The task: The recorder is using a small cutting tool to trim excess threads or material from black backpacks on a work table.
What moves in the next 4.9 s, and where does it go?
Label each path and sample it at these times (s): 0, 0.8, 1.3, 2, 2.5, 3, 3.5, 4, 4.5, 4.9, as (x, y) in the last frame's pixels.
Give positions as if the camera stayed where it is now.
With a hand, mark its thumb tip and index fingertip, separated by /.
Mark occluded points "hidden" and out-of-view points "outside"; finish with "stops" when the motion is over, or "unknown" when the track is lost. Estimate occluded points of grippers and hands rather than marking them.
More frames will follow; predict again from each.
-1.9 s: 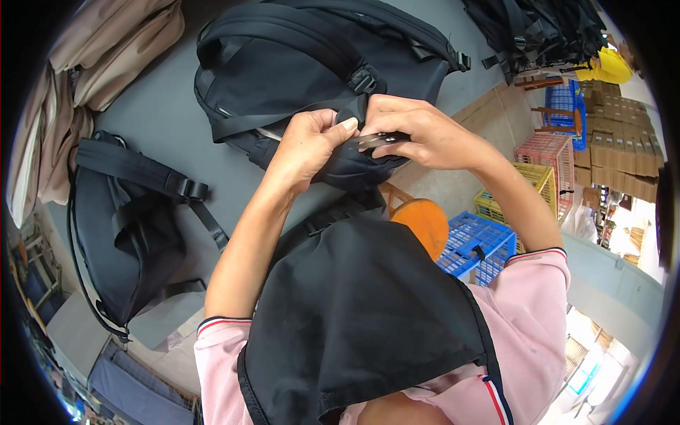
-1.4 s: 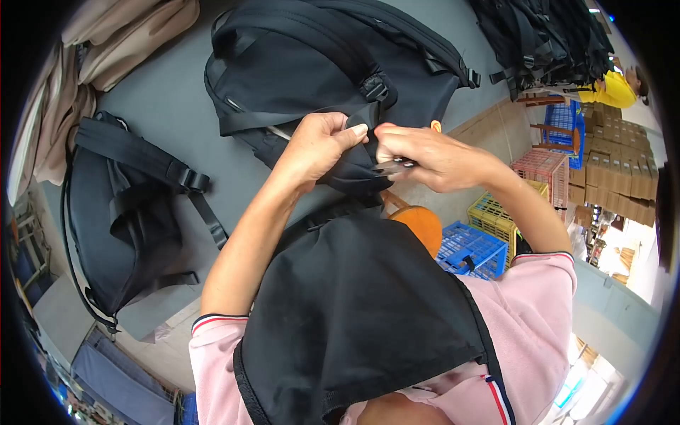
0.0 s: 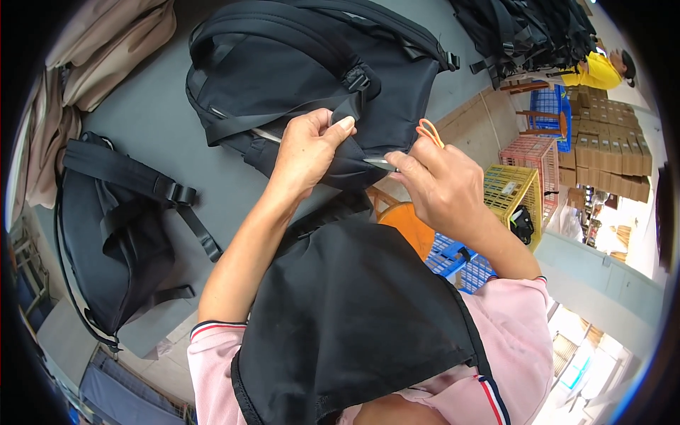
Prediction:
black backpack: (313, 85) (316, 81) (317, 76) (322, 76) (313, 80) (304, 109) (310, 112) (321, 95) (323, 89) (313, 91)
thread snips with orange cord: (385, 164) (393, 164) (402, 164) (393, 162) (387, 169) (327, 208) (466, 85) (421, 136) (420, 109) (420, 85)
left hand: (351, 120)/(350, 135) (354, 117)/(352, 133) (355, 113)/(353, 130) (356, 112)/(353, 129) (296, 132)/(306, 141) (195, 196)/(211, 193) (341, 113)/(349, 88) (393, 99)/(401, 90) (393, 81)/(393, 84) (390, 75)/(390, 85)
right hand: (400, 175)/(397, 158) (407, 178)/(406, 157) (409, 177)/(415, 160) (404, 176)/(404, 157) (374, 180)/(377, 149) (336, 201)/(336, 198) (458, 87)/(449, 73) (397, 128)/(408, 119) (396, 120)/(394, 106) (413, 90)/(407, 84)

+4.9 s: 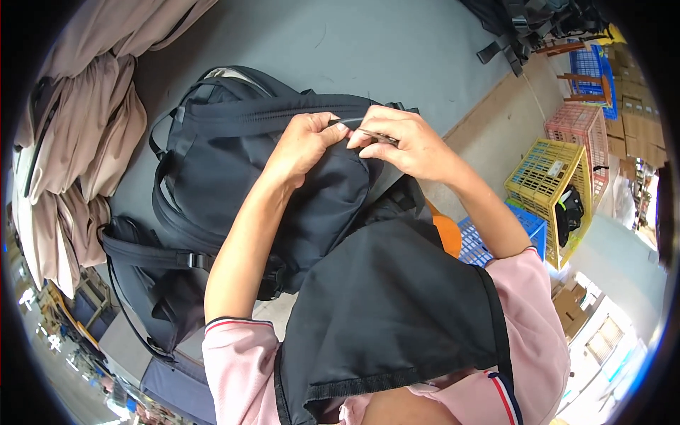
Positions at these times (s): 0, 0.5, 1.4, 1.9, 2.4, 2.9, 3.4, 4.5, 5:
thread snips with orange cord: (377, 137) (380, 143) (385, 152) (380, 151) (378, 152) (382, 144) (384, 144) (375, 156) (377, 157)
right hand: (368, 147)/(360, 141) (379, 158)/(381, 152) (386, 162)/(387, 150) (392, 156)/(380, 143) (391, 151)/(380, 142) (391, 150)/(378, 137) (388, 158)/(380, 147) (391, 160)/(377, 145) (397, 159)/(386, 152)

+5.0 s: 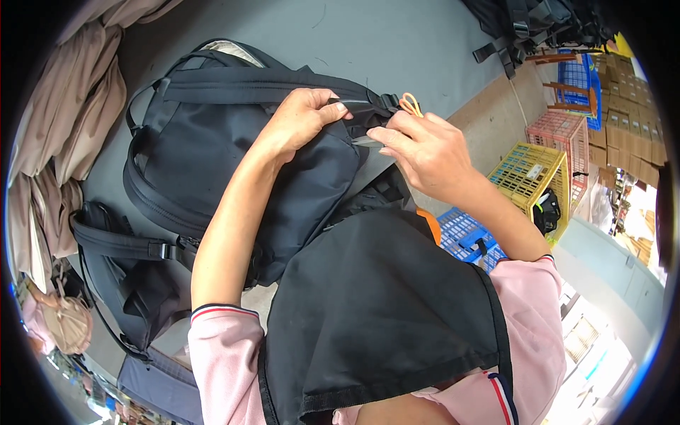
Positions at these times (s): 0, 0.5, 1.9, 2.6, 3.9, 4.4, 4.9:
black backpack: (242, 159) (242, 159) (243, 160) (242, 162) (240, 161) (237, 142) (234, 140)
thread snips with orange cord: (374, 141) (369, 140) (383, 141) (376, 141) (322, 151) (331, 144) (336, 150)
left hand: (345, 108)/(347, 117) (346, 107)/(347, 118) (345, 109)/(348, 118) (345, 108)/(347, 118) (326, 126)/(328, 131) stops
right hand: (394, 146)/(384, 137) (388, 146)/(375, 132) (385, 151)/(385, 135) (382, 148)/(377, 136) (329, 167)/(332, 152) (331, 162)/(338, 152) (333, 167)/(341, 155)

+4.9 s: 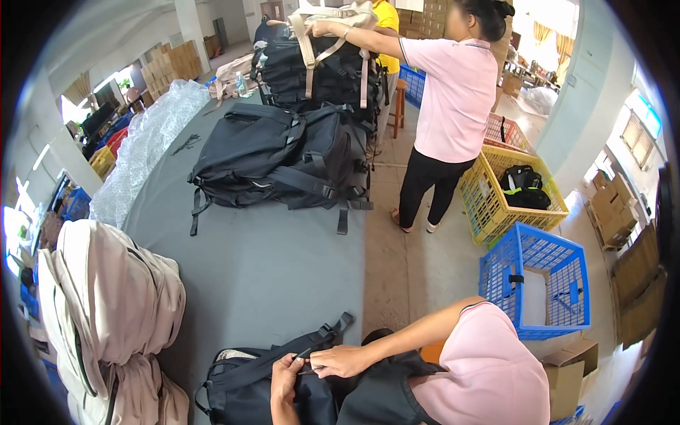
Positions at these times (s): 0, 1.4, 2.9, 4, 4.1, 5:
black backpack: (266, 395) (277, 407) stops
thread snips with orange cord: (316, 369) (325, 351) (313, 358) (336, 341) (333, 345) (326, 348)
right hand: (321, 377)/(321, 369) (328, 353)/(321, 348) (320, 353)/(307, 354) (335, 356)/(340, 351) (330, 356)/(331, 353) (328, 353)/(326, 345)

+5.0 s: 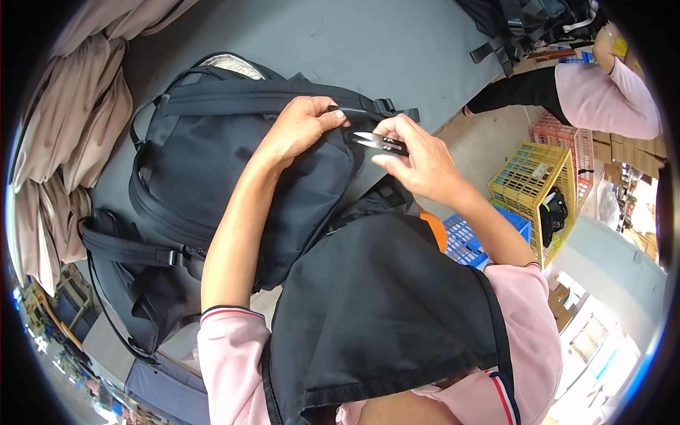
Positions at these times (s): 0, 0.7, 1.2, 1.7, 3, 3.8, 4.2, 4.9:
black backpack: (242, 170) (242, 162) (232, 182) (235, 182) (243, 182) (235, 178) (239, 186) (240, 188)
thread snips with orange cord: (382, 143) (379, 184) (377, 157) (364, 115) (355, 171) (366, 160) (366, 147) (333, 159)
left hand: (344, 115)/(344, 125) (297, 130)/(299, 122) (244, 166)/(251, 149) (231, 157)/(233, 134) (282, 167)/(272, 144) (317, 125)/(313, 150) (319, 135)/(326, 158) (325, 141)/(328, 158)
right hand: (379, 152)/(385, 140) (348, 195)/(359, 149) (352, 162)/(352, 143) (342, 125)/(336, 118) (324, 188)/(343, 163) (336, 177)/(331, 154) (352, 162)/(341, 151) (345, 164)/(351, 154)

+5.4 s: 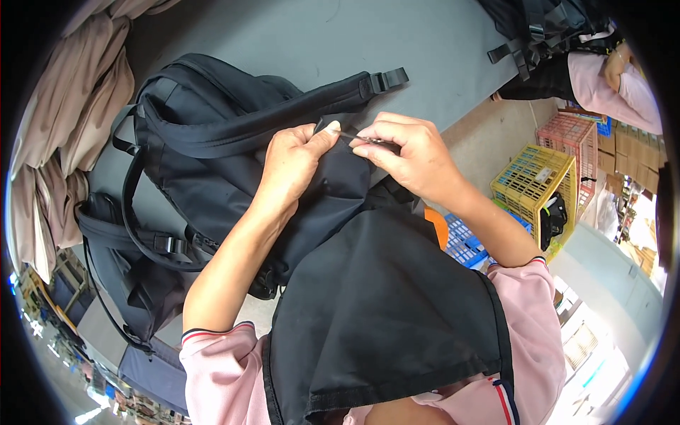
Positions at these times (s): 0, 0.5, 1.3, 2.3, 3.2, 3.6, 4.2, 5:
black backpack: (246, 170) (247, 171) (247, 169) (251, 162) (267, 151) (255, 148) stops
thread snips with orange cord: (374, 141) (381, 132) (363, 131) (375, 146) (380, 133) (383, 136) (382, 140) (383, 142)
left hand: (337, 127)/(337, 147) (336, 125)/(340, 142) (334, 119)/(335, 142) (341, 104)/(324, 106) (335, 145)/(344, 129) (343, 131)/(347, 120) (345, 134)/(348, 123) (343, 111)/(351, 104)
right hand: (365, 145)/(366, 140) (370, 140)/(373, 145) (353, 141)/(365, 139) (352, 167)/(361, 149) (339, 149)/(360, 150) (381, 145)/(385, 125) (379, 151)/(385, 132) (379, 150)/(385, 133)

